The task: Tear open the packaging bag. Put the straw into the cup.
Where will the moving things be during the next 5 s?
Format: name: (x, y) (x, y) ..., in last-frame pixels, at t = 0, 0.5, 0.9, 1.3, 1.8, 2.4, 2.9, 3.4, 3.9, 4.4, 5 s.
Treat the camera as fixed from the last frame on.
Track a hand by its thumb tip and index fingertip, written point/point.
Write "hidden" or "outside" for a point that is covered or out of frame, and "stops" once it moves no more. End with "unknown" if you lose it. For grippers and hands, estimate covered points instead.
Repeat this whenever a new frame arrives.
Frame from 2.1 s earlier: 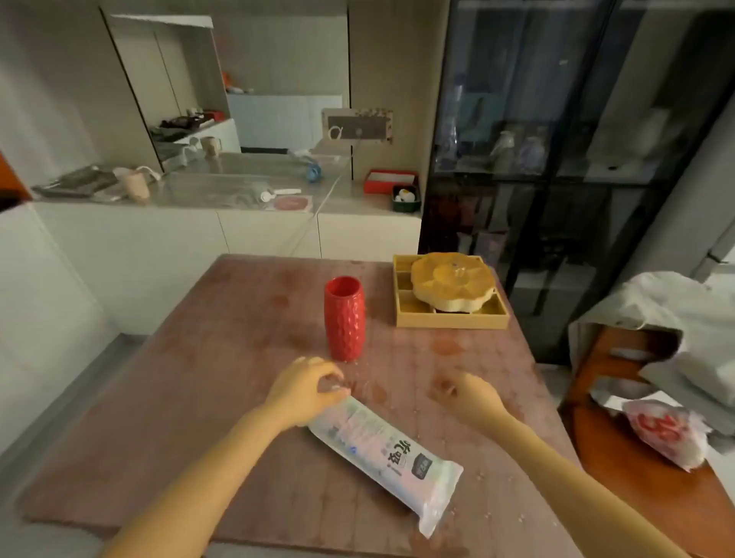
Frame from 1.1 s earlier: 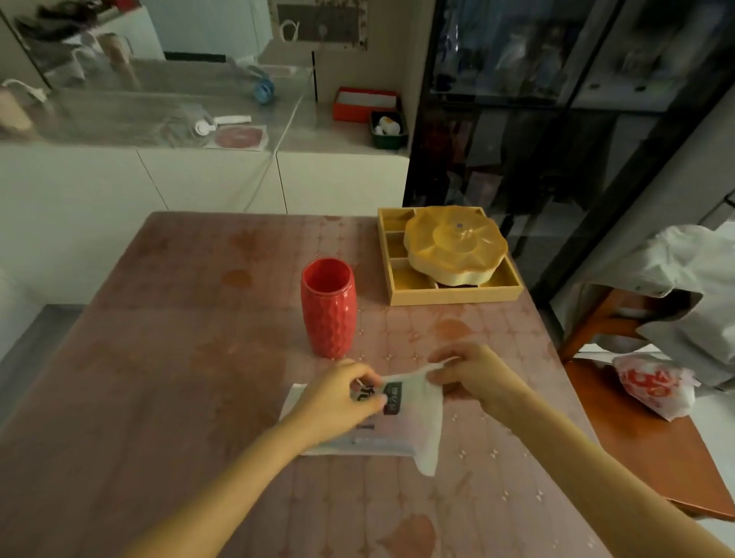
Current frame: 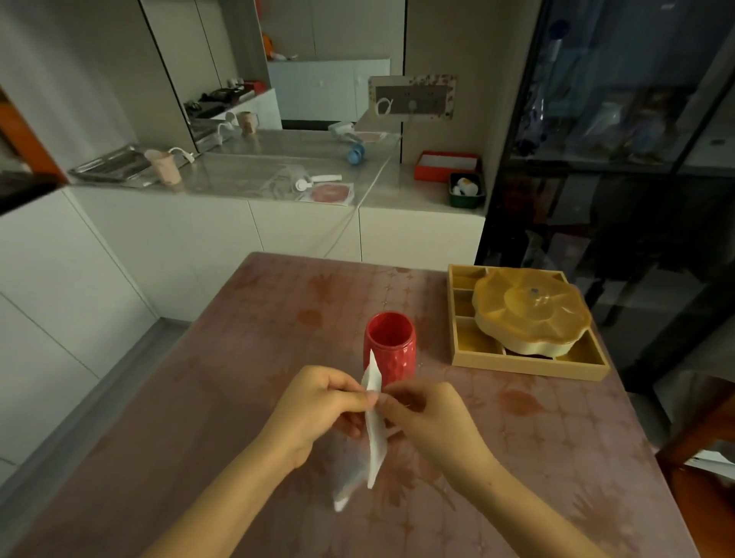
white plastic straw bag: (367, 443) (408, 459) (416, 465) (421, 475) (437, 478) (442, 478) (440, 470) (421, 469) (397, 426) (323, 355) (360, 334)
red textured cup: (390, 350) (390, 350) (390, 350) (390, 350) (390, 350) (390, 350) (390, 350) (390, 350) (390, 350) (390, 361) (427, 422)
left hand: (375, 397)/(374, 407) (404, 390)/(401, 404) (417, 392)/(417, 401) (410, 406)/(408, 425) (426, 407)/(431, 426) (432, 411)/(443, 428) (427, 419)/(407, 435) (428, 503)/(398, 366) (425, 450)/(398, 367) (355, 383)/(334, 314) (394, 363)/(392, 303)
right hand: (373, 395)/(370, 395) (382, 403)/(401, 419) (407, 403)/(403, 411) (419, 418)/(416, 430) (436, 415)/(440, 425) (444, 416)/(441, 422) (472, 398)/(477, 401) (453, 419)/(415, 406) (430, 388)/(408, 377) (392, 354)/(384, 340) (443, 425)/(432, 413)

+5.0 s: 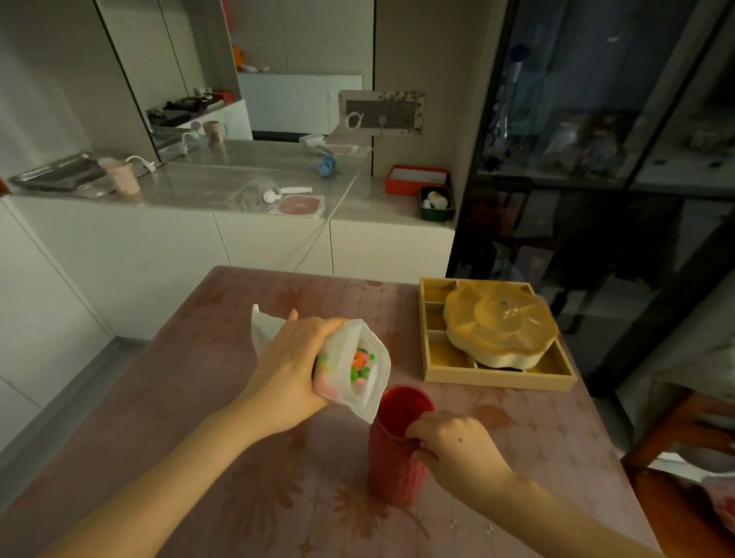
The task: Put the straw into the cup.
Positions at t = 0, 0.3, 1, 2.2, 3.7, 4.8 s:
white plastic straw bag: (322, 360) (334, 360) (317, 240) (209, 339) (263, 316) (267, 241)
left hand: (361, 387)/(358, 324) (362, 393)/(376, 327) (346, 295)/(430, 281) (344, 350)/(389, 277) (399, 427)/(448, 307) (352, 359)/(422, 327)
right hand: (415, 450)/(403, 437) (434, 480)/(416, 455) (420, 333)/(381, 346) (361, 355)/(353, 331) (382, 362)/(377, 349) (400, 338)/(372, 338)

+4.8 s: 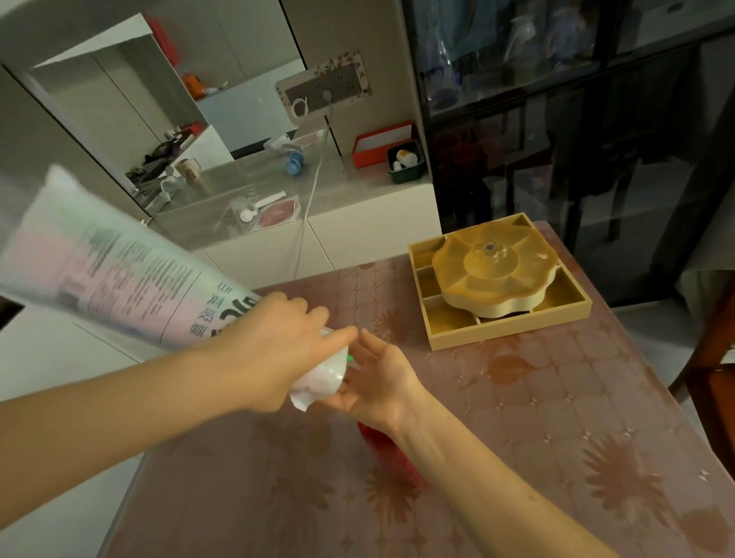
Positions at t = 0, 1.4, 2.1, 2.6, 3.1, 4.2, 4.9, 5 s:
white plastic straw bag: (161, 293) (229, 441) (228, 453) (234, 452) (242, 460) (247, 442) (262, 435) (263, 436)
bunch of mostly green and yellow straws: hidden (273, 355) (298, 330) (409, 308) (227, 505) (298, 432) (344, 411) (346, 412)
single pink straw: hidden hidden hidden hidden (332, 411) hidden (419, 431) (418, 416)
left hand: (301, 373)/(361, 320) (330, 402)/(306, 329) (320, 424)/(289, 353) (308, 420)/(279, 354) (314, 407)/(280, 349) (324, 405)/(284, 335) (338, 402)/(299, 332) (339, 403)/(302, 333)
right hand: (353, 333)/(321, 344) (323, 281)/(330, 294) (419, 177)/(406, 221) (556, 159)/(529, 213) (403, 345)/(400, 404) (343, 319)/(351, 359) (365, 338)/(368, 369) (365, 341)/(367, 371)

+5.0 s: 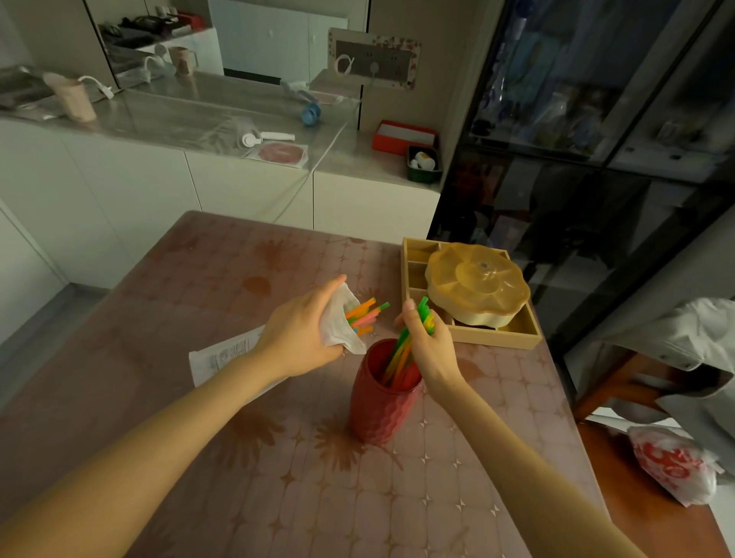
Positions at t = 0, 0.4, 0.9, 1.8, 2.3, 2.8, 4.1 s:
white plastic straw bag: (270, 351) (269, 343) (264, 337) (222, 191) (269, 303) (264, 336) (238, 340)
single pink straw: (433, 374) (497, 293) (425, 340) (404, 341) (395, 341) stops
bunch of orange and green straws: hidden hidden hidden hidden (439, 253) (462, 204) (497, 317)
left hand: (353, 344)/(340, 269) (355, 342)/(341, 266) (357, 350)/(344, 273) (370, 270)/(444, 205) (381, 315)/(379, 216) (358, 312)/(331, 233) (340, 328)/(314, 246)
right hand: (404, 296)/(393, 323) (562, 218)/(513, 222) (453, 237)/(416, 259) (400, 240)/(363, 245) (467, 215)/(428, 229) (558, 105)/(538, 123) (550, 235)/(534, 259)

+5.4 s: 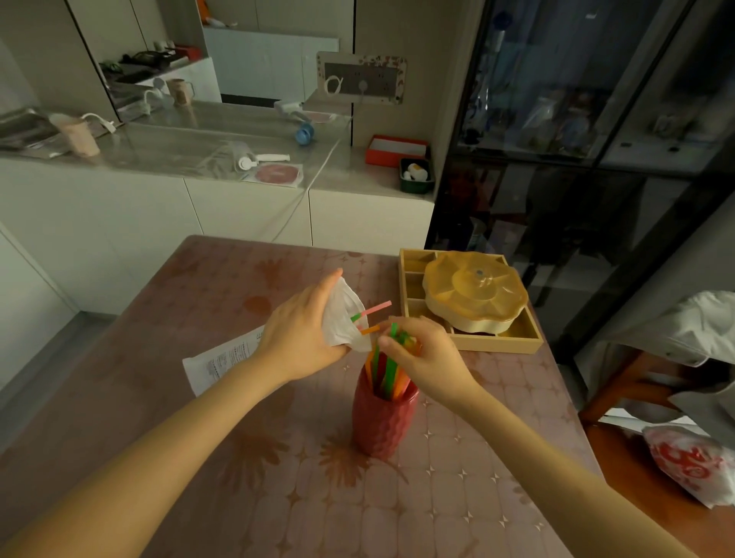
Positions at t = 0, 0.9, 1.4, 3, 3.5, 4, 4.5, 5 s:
white plastic straw bag: (266, 349) (269, 158) (251, 302) (266, 366) (264, 372) (263, 372) (265, 361) (250, 236)
bunch of pink, purple and green straws: hidden (379, 311) (409, 269) (531, 301) (417, 311) (396, 374) (396, 374) hidden
left hand: (359, 343)/(338, 263) (361, 272)/(438, 260) (330, 307)/(362, 252) (340, 319)/(311, 257) (345, 323)/(317, 275) (342, 329)/(314, 266) (348, 321)/(320, 254) (355, 293)/(422, 246)
right hand: (377, 334)/(375, 338) (404, 276)/(365, 271) (428, 242)/(390, 254) (613, 226)/(600, 247) (420, 243)/(420, 268) (376, 342)/(375, 317) (395, 327)/(384, 307) (430, 274)/(391, 278)

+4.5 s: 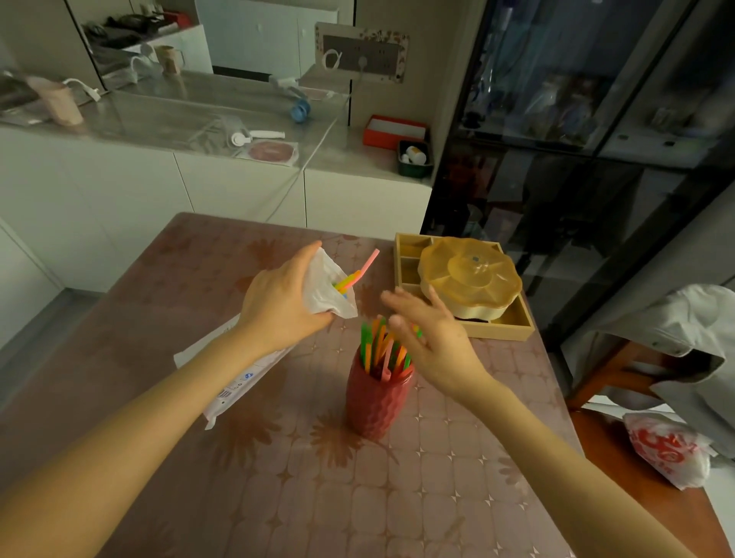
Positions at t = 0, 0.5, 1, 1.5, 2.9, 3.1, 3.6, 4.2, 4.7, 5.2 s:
white plastic straw bag: (258, 342) (245, 212) (254, 157) (252, 283) (260, 355) (263, 361) (278, 364) (276, 374) stops
bunch of orange, pink and blue straws: hidden hidden (409, 286) (419, 264) (473, 272) (467, 258) (473, 277) (425, 279) (397, 318) (396, 330)
left hand: (344, 304)/(317, 234) (352, 275)/(424, 228) (372, 253)/(434, 211) (354, 280)/(388, 235) (330, 345)/(312, 272) (332, 368)/(327, 301) (337, 388)/(344, 313) (334, 408)/(383, 363) (330, 406)/(378, 366) (324, 393)/(371, 347)
right hand: (392, 310)/(381, 290) (429, 258)/(389, 261) (423, 263)/(403, 253) (407, 238)/(381, 245) (511, 166)/(518, 197) (506, 149)/(508, 183) (515, 177)/(516, 212) (425, 199)/(431, 227) (373, 301)/(385, 300) (398, 312)/(394, 276)

